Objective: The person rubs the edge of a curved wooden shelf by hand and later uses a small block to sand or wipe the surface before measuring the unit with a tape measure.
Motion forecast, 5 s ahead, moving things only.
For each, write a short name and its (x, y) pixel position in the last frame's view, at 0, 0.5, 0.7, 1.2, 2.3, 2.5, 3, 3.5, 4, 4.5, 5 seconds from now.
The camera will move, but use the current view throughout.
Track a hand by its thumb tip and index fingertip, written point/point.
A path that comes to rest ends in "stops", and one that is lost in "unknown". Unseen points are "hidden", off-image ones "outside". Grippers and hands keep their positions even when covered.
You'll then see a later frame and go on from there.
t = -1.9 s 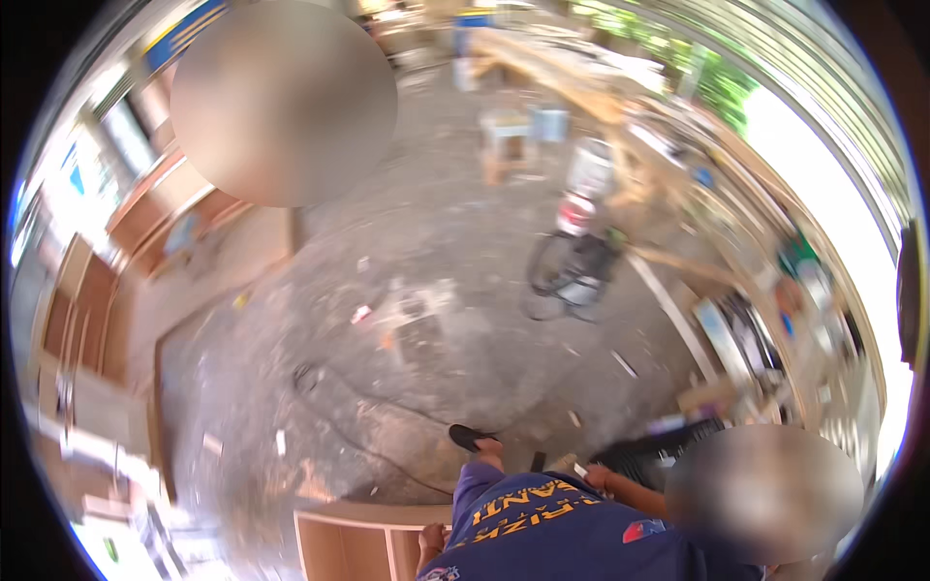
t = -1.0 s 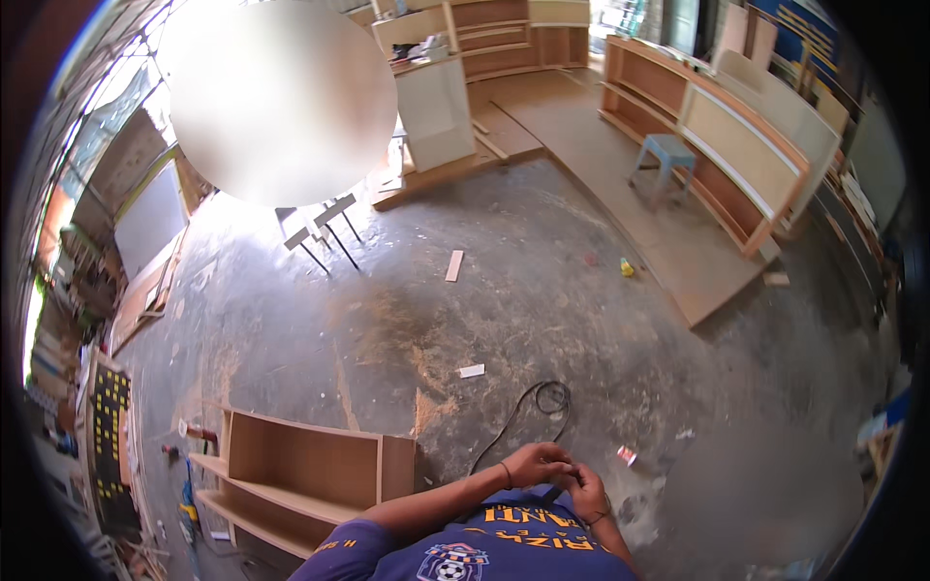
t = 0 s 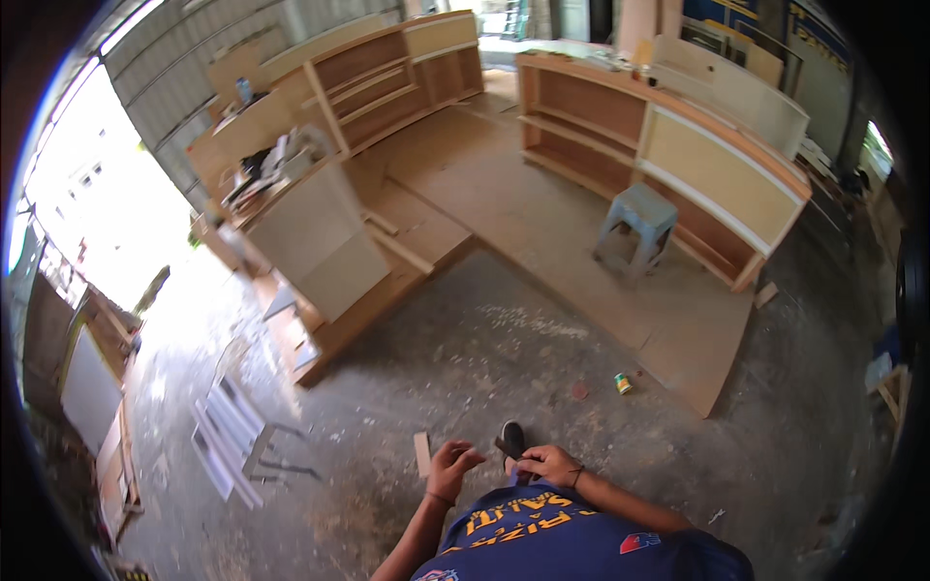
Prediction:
thin silver cutter blade: (520, 460) (423, 289) (406, 250) (374, 232) (389, 152) (400, 145) (429, 128) (472, 144) (527, 161) hidden hidden
small wooden edge-trimming block: hidden hidden hidden hidden (551, 49) (551, 49) (506, 56) (466, 65) (438, 110) (428, 196) (491, 414)
left hand: (470, 452)/(471, 447) (405, 287)/(422, 296) (399, 240)/(405, 246) (378, 231)/(375, 237) (388, 150)/(390, 151) (399, 157)/(400, 158) (427, 127)/(434, 129) (467, 142)/(466, 144) (520, 160)/(518, 165) (601, 250)/(604, 253) (612, 318)/(611, 318)
right hand: (519, 464)/(516, 467) (435, 294)/(438, 297) (411, 251)/(417, 256) (432, 193)/(430, 198) (491, 72)/(491, 74) (538, 50)/(540, 51) (542, 56)/(545, 55) (471, 59)/(469, 62) (424, 107)/(433, 112) (421, 193)/(431, 207) (483, 400)/(479, 425)

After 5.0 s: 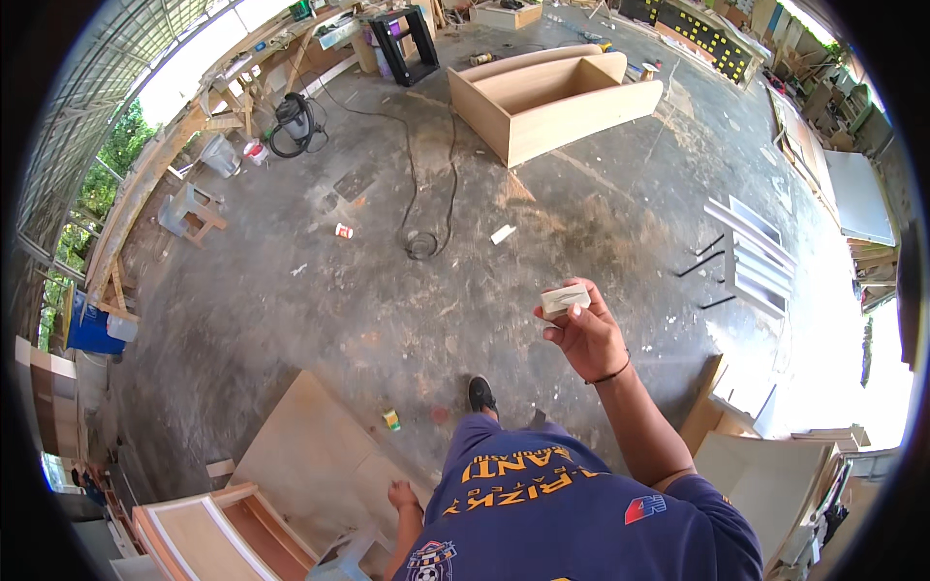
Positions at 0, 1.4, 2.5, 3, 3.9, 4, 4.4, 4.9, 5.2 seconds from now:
thin silver cutter blade: hidden (364, 57) (388, 12) (434, 4) (515, 11) (523, 17) (538, 45) stops
small wooden edge-trimming block: (564, 301) (512, 106) (458, 88) (461, 70) (549, 42) (567, 40) (610, 55) (608, 63) (607, 63)
left hand: (406, 480)/(407, 482) (364, 55)/(368, 57) (392, 12)/(393, 14) (436, 4)/(439, 5) (518, 11)/(518, 13) (525, 17)/(526, 20) (540, 46)/(541, 48) stops
right hand: (576, 311)/(573, 287) (505, 101)/(517, 109) (455, 85)/(460, 89) (462, 67)/(463, 71) (549, 39)/(554, 44) (566, 37)/(571, 41) (607, 55)/(611, 57) stops

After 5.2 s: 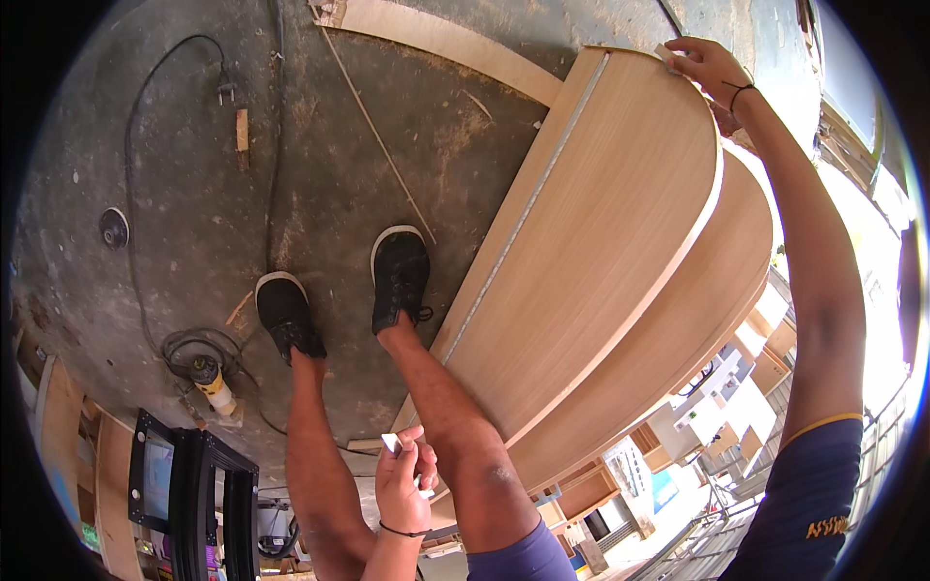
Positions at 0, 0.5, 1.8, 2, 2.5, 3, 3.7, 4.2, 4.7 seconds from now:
thin silver cutter blade: (397, 447) hidden (389, 450) (387, 449) (382, 451) (374, 453) (360, 461) (354, 463) (338, 498)
small wooden edge-trimming block: (667, 57) (680, 65) (717, 118) (720, 137) (721, 168) (706, 209) (642, 299) (644, 286) (591, 344)
long thin edge-banding offcut: hidden hidden hidden hidden hidden (714, 135) (638, 190) (648, 201) (601, 263)
right hand: (670, 59)/(668, 47) (680, 65)/(682, 57) (715, 126)/(722, 114) (715, 147)/(721, 132) (708, 181)/(724, 169) (690, 220)/(710, 209) (623, 308)/(649, 298) (634, 282)/(653, 277) (579, 346)/(604, 334)

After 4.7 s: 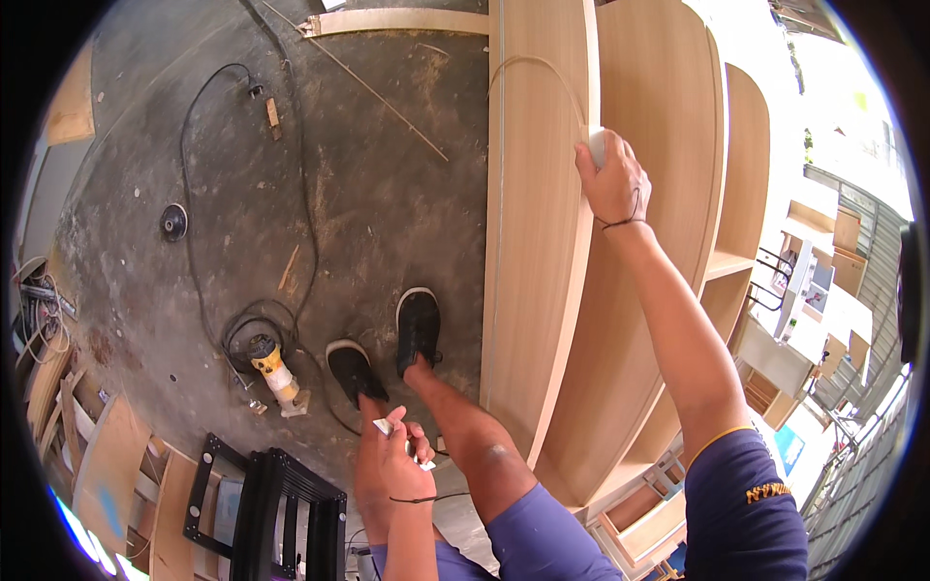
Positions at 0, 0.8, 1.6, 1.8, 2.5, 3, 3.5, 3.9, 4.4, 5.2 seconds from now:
thin silver cutter blade: (389, 431) (397, 508) (417, 555) (416, 557) (413, 566) (417, 562) (415, 567) (415, 568) (415, 569) (486, 568)
small wooden edge-trimming block: (596, 147) (563, 347) (540, 426) (533, 445) (525, 478) (523, 485) (517, 500) (516, 502) (529, 485) (504, 567)
long thin edge-banding offcut: (545, 64) (557, 264) (526, 378) (513, 407) (505, 444) (506, 448) (502, 448) (503, 440) (481, 106) (481, 106)
left hand: (395, 421)/(402, 409) (405, 506)/(407, 496) (423, 554)/(422, 542) (422, 555)/(421, 544) (418, 565)/(417, 556) (423, 562)/(421, 553) (420, 566)/(419, 557) (419, 566)/(419, 558) (420, 568)/(420, 560) (492, 569)/(492, 566)
right hand: (582, 146)/(604, 136) (551, 351)/(571, 338) (532, 431)/(547, 422) (526, 450)/(541, 442) (519, 482)/(532, 479) (517, 487)/(528, 484) (512, 503)/(522, 500) (511, 505)/(522, 502) (522, 489)/(532, 487) (507, 570)/(507, 556)

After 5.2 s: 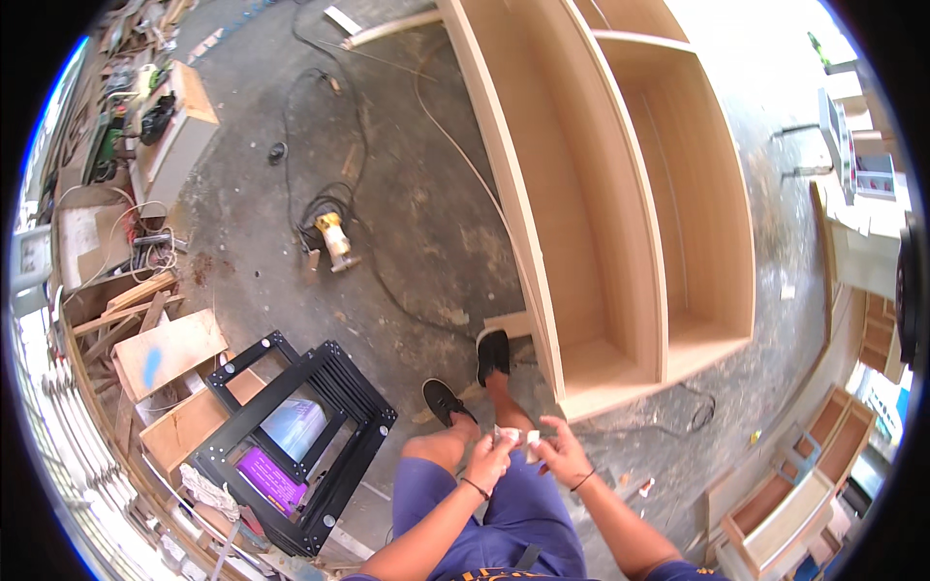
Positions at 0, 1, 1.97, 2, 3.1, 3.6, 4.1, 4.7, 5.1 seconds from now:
thin silver cutter blade: (504, 434) (375, 199) (339, 29) (340, 32) (361, 26) (361, 27) (364, 25) stops
small wooden edge-trimming block: (533, 442) (426, 159) outside stops
left hand: (511, 435)/(516, 437) (387, 195)/(396, 200) (348, 22)/(354, 27) (349, 24)/(355, 30) (370, 18)/(376, 24) (369, 18)/(376, 25) (373, 15)/(379, 23) stops
right hand: (536, 442)/(539, 423) (421, 170)/(441, 164) outside outside outside outside outside outside outside

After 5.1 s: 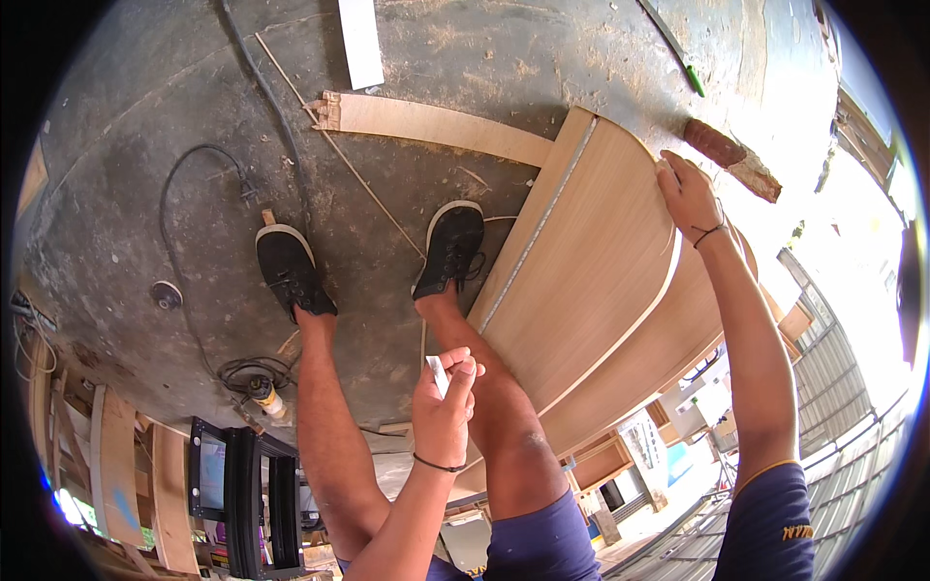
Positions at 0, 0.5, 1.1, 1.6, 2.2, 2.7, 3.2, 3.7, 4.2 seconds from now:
thin silver cutter blade: (437, 375) (447, 364) (434, 376) (387, 378) (405, 355) (417, 356) (416, 363) stops
small wooden edge-trimming block: (666, 170) (647, 145) (615, 121) (629, 131) (623, 126) (615, 120) (608, 116) stops
left hand: (468, 360)/(466, 352) (477, 349)/(474, 342) (469, 357)/(464, 345) (420, 352)/(423, 338) (448, 329)/(446, 307) (459, 325)/(455, 304) (456, 327)/(455, 307) (460, 326)/(454, 308) (454, 325)/(448, 311)
right hand: (663, 169)/(666, 152) (646, 147)/(647, 136) (616, 118)/(619, 126) (628, 128)/(634, 136) (625, 122)/(628, 129) (615, 116)/(618, 116) (609, 113)/(612, 112) (607, 111)/(609, 111) (599, 104)/(615, 113)

